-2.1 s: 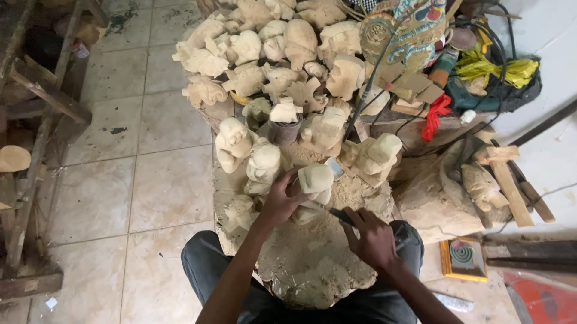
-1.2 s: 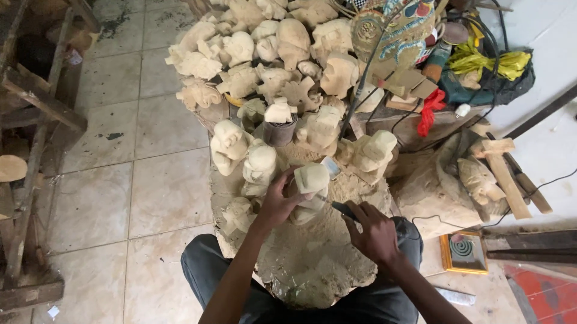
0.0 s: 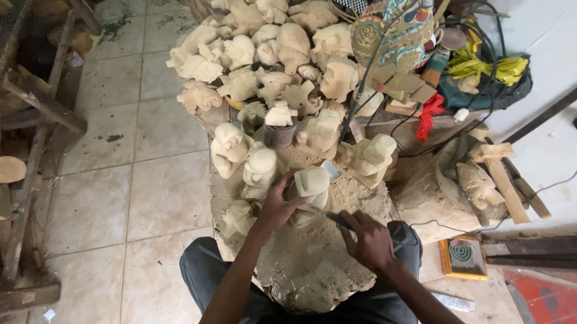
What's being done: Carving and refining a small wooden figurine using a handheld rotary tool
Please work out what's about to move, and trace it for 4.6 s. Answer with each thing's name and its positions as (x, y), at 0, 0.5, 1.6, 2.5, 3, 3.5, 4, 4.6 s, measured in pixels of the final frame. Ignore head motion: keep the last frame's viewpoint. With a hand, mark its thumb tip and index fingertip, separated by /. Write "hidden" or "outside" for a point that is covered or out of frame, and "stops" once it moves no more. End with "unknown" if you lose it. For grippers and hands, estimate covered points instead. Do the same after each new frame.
right hand: (340, 226)/(340, 214) (340, 227)/(340, 216) (343, 220)/(345, 207) (347, 216)/(348, 206) (345, 219)/(347, 206) (340, 226)/(342, 216) (337, 226)/(338, 215) (337, 231)/(339, 219)

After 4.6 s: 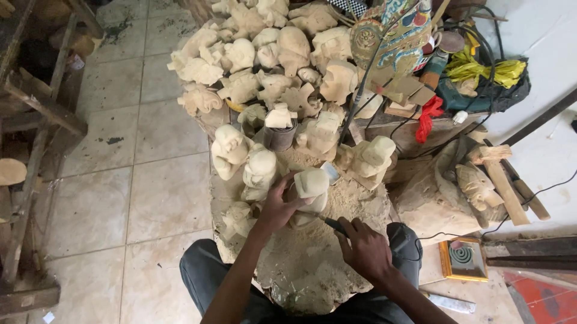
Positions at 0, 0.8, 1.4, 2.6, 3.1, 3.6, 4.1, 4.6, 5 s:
dark corded rotary tool: (340, 228) (340, 223) (339, 224) (341, 225) (341, 228) (354, 216) (351, 211) (352, 205) (347, 213)
right hand: (337, 233)/(339, 221) (337, 228)/(340, 216) (336, 229)/(338, 218) (337, 229)/(338, 218) (337, 231)/(339, 222) (351, 219)/(351, 207) (350, 216)/(345, 203) (351, 212)/(348, 201) (344, 219)/(342, 207)

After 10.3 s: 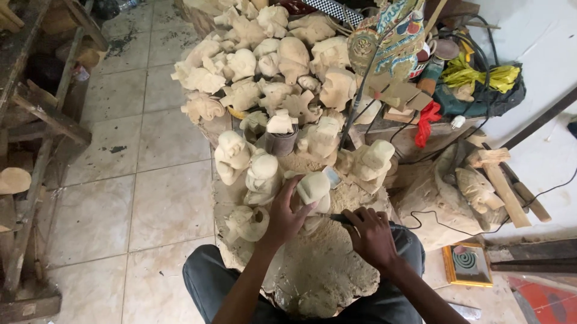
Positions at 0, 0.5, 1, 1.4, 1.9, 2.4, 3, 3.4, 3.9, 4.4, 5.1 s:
right hand: (344, 225)/(343, 213) (345, 221)/(345, 208) (345, 221)/(344, 209) (346, 224)/(345, 211) (349, 229)/(349, 215) (349, 221)/(347, 209) stops

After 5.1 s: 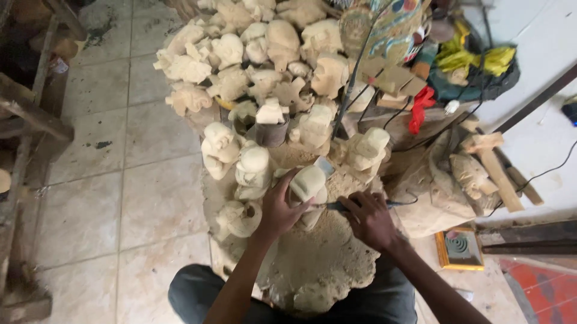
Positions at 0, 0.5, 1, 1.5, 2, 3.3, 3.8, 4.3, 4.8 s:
dark corded rotary tool: (344, 206) (344, 205) (345, 206) (346, 206) (345, 207) (348, 213) (343, 219) (349, 205) (352, 201)
right hand: (343, 212)/(338, 200) (343, 212)/(339, 200) (344, 212)/(340, 200) (345, 212)/(341, 200) (343, 213)/(338, 202) (346, 218)/(343, 206) (340, 225)/(337, 212) (347, 210)/(343, 199) (351, 207)/(347, 195)

